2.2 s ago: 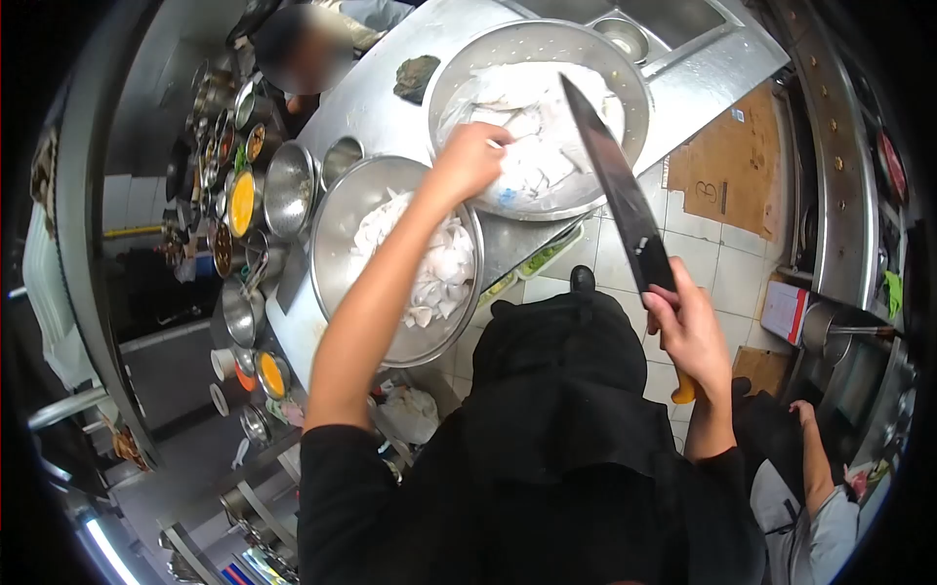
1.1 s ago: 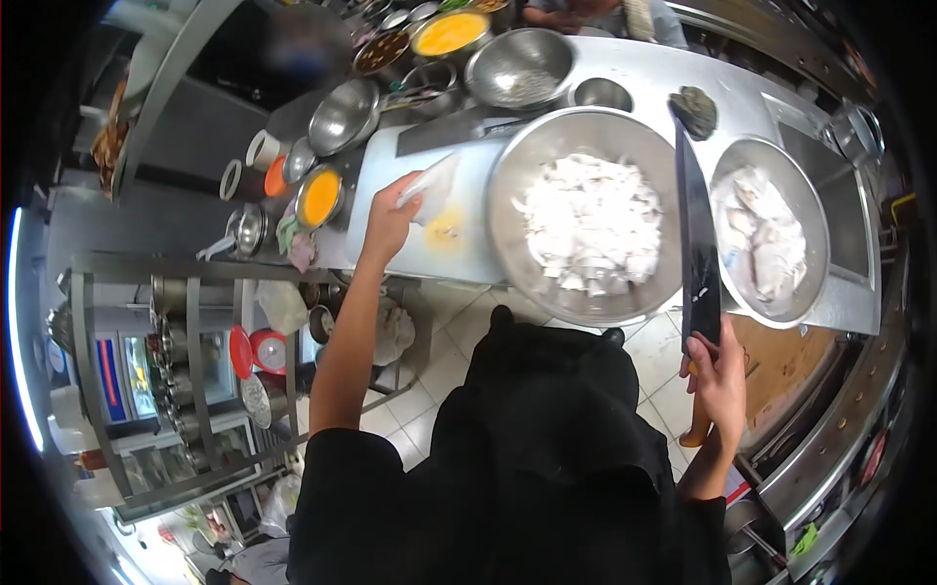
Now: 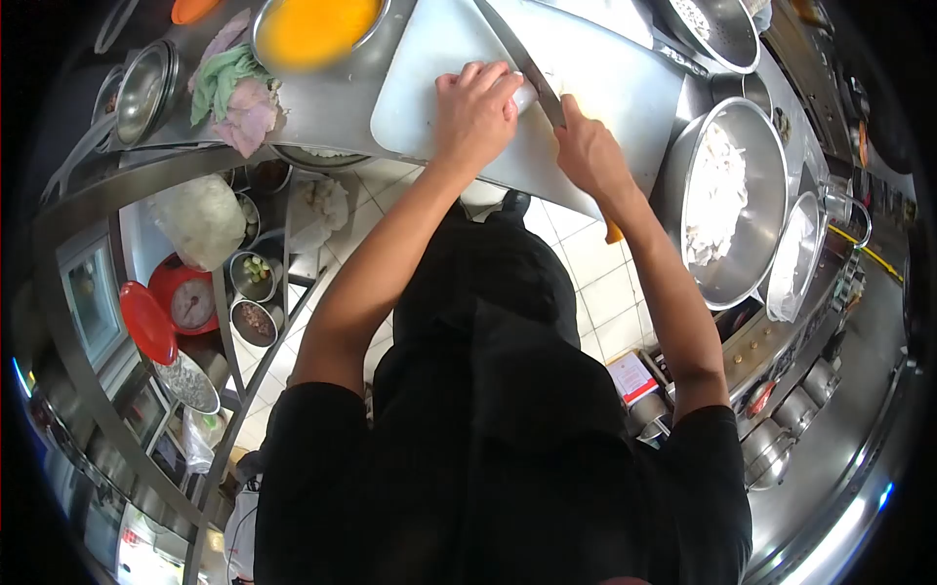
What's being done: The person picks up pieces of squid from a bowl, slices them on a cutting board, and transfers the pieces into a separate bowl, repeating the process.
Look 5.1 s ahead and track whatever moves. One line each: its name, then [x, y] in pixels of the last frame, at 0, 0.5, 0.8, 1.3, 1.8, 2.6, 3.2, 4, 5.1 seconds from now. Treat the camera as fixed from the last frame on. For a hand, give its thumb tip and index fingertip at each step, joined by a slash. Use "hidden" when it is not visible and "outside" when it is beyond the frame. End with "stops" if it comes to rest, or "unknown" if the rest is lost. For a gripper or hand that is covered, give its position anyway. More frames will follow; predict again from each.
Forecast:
long knife with yellow handle: [548, 102] [567, 148] [548, 96] [540, 151] [549, 142] [530, 126] [510, 106] [520, 115] [741, 269]
white squid piece: [512, 97] [505, 101] [501, 98] [500, 101] [483, 110] [470, 116] [460, 119] [456, 132] [516, 115]
left hand: [505, 96]/[520, 78] [503, 96]/[513, 78] [493, 92]/[499, 74] [496, 101]/[501, 81] [473, 105]/[476, 89] [455, 106]/[462, 89] [449, 103]/[454, 88] [439, 131]/[454, 113] [508, 131]/[536, 114]
right hand: [567, 133]/[569, 117] [584, 184]/[584, 154] [558, 121]/[566, 102] [554, 188]/[559, 168] [570, 175]/[573, 159] [548, 158]/[555, 140] [524, 136]/[531, 111] [532, 142]/[540, 120] [728, 307]/[734, 276]

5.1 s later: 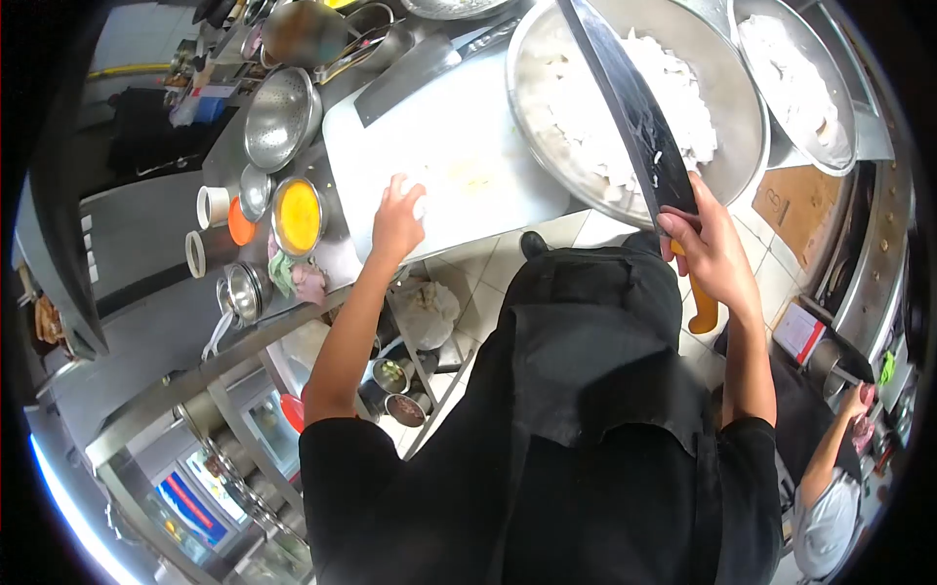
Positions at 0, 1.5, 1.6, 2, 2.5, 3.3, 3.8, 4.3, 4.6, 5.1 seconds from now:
long knife with yellow handle: [659, 161] hidden [846, 154] [871, 208] [874, 214] [865, 170] [685, 180] [474, 238] [461, 234] [437, 214]
small white squid piece: hidden hidden hidden [813, 86] [761, 66] [816, 61] [402, 207] [407, 222] [407, 224] [399, 225]

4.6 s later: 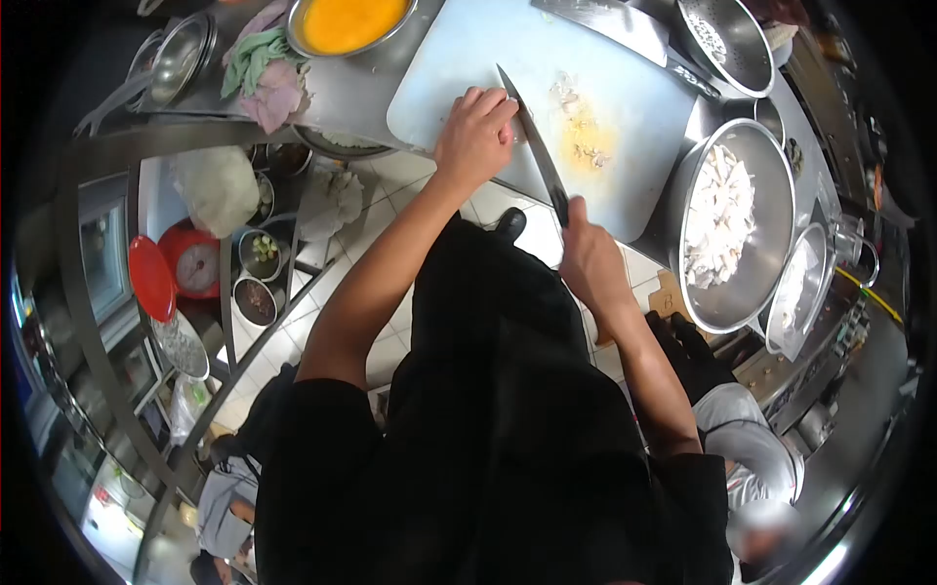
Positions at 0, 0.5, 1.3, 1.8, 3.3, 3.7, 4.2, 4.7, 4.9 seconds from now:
long knife with yellow handle: [555, 193] [559, 157] [530, 153] [503, 117] [689, 256] [759, 335] [730, 362] [728, 377] [732, 373]
small white squid piece: [507, 132] [499, 126] [478, 136] [477, 140] [549, 115] [743, 217] hidden hidden hidden
left hand: [501, 121]/[514, 107] [489, 121]/[496, 110] [474, 126]/[482, 112] [473, 124]/[481, 111] [524, 130]/[550, 118] [713, 196]/[729, 194] [777, 304]/[776, 297] [780, 290]/[783, 273] [791, 284]/[790, 270]
right hand: [573, 230]/[574, 210] [567, 191]/[575, 169] [540, 185]/[550, 166] [516, 152]/[525, 132] [675, 285]/[699, 262] [745, 353]/[751, 349] [710, 393]/[717, 386] [707, 403]/[712, 398] [709, 402]/[716, 397]

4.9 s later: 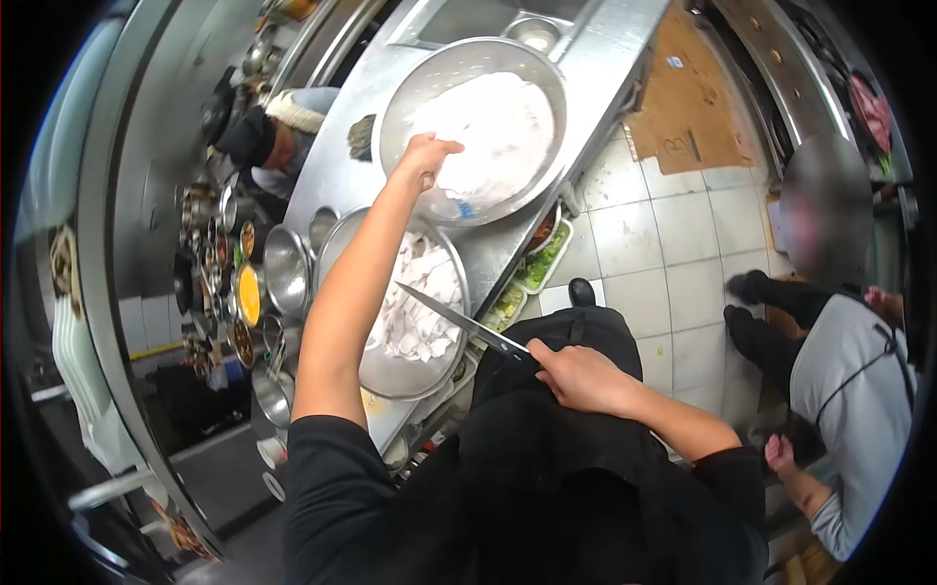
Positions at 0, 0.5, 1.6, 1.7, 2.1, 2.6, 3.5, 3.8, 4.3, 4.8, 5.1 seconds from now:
long knife with yellow handle: [498, 342] [467, 353] [386, 444] [377, 446] [384, 431] [394, 429] [371, 414] [374, 441] [388, 416] [376, 444] [356, 422]
white squid tube piece: [448, 161] [296, 329] [310, 436] [298, 443] [347, 416] [351, 417] stops
white squid piece with dark tip: hidden [319, 333] [344, 432] stops
left hand: [458, 141]/[452, 135] [271, 339]/[280, 312] [304, 434]/[302, 425] [294, 438]/[290, 429] [363, 417]/[344, 402] [349, 414]/[345, 408] stops
right hand: [542, 375]/[545, 358] [507, 375]/[492, 350] [404, 469]/[397, 450] [393, 470]/[394, 455] [401, 456]/[396, 432] [411, 440]/[398, 427] [379, 423]/[372, 413] [383, 450]/[375, 442] [395, 422]/[389, 413] [389, 462]/[382, 449] [367, 431]/[358, 419]

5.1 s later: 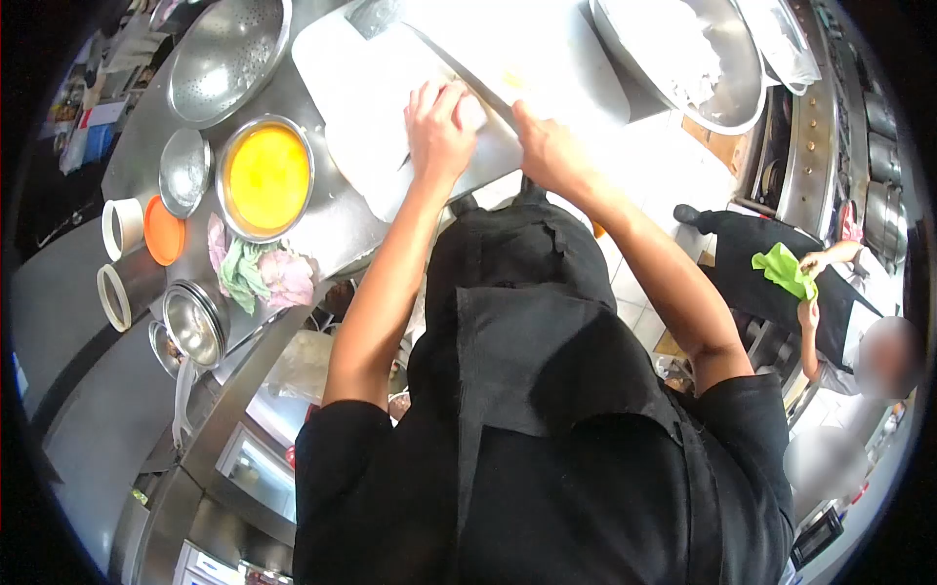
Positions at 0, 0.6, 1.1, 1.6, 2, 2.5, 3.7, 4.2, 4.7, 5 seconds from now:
long knife with yellow handle: [502, 111] [509, 137] [512, 140] [471, 122] [493, 123] [455, 131] [724, 91] [793, 102] [778, 117] [785, 105]
white squid tube piece: [468, 114] [461, 125] [453, 125] [445, 129] [435, 137] [441, 144] [549, 83] outside hidden hidden
left hand: [459, 103]/[464, 85] [453, 110]/[453, 93] [437, 123]/[439, 106] [434, 122]/[437, 105] [420, 134]/[426, 117] [430, 136]/[432, 117] [536, 97]/[541, 74] outside [555, 77]/[561, 67] [665, 15]/outside
right hand: [526, 134]/[519, 105] [546, 170]/[535, 148] [550, 171]/[542, 147] [493, 144]/[489, 118] [519, 144]/[512, 119] [490, 163]/[482, 134] [739, 124]/[729, 95] [798, 135]/[788, 104] [786, 147]/[778, 127] [788, 137]/[780, 111]

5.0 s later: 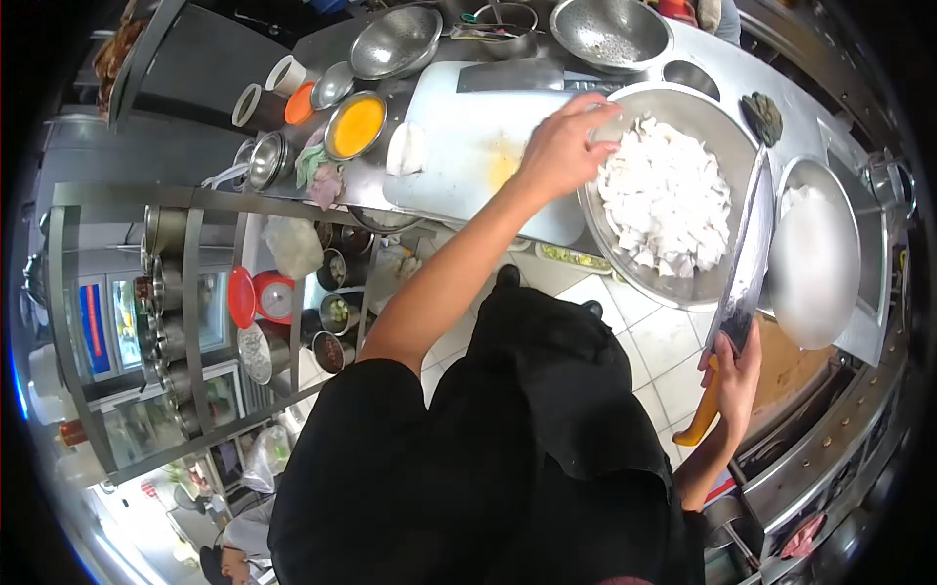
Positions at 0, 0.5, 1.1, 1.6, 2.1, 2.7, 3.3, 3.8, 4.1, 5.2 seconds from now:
long knife with yellow handle: [739, 300] [589, 246] [541, 229] [568, 234] [511, 226] [491, 188] [479, 180] [464, 174] [471, 214] [471, 157]
white squid piece with dark tip: [406, 149] [411, 150] [417, 140] [439, 147] [463, 180] [459, 179] [452, 180] [449, 186] [444, 192] [437, 183]
left hand: [593, 140]/[599, 115] [410, 144]/[398, 137] [430, 151]/[415, 131] [434, 152]/[441, 137] [461, 176]/[465, 162] [455, 177]/[457, 162] [443, 180]/[443, 165] [440, 182]/[441, 168] [435, 184]/[435, 170] [421, 194]/[429, 177]
right hand: [718, 332]/[732, 306] [570, 293]/[586, 264] [522, 276]/[545, 254] [557, 277]/[581, 250] [531, 255]/[528, 238] [503, 215]/[504, 199] [485, 200]/[490, 186] [475, 192]/[478, 179] [482, 232]/[481, 217] [476, 184]/[481, 167]

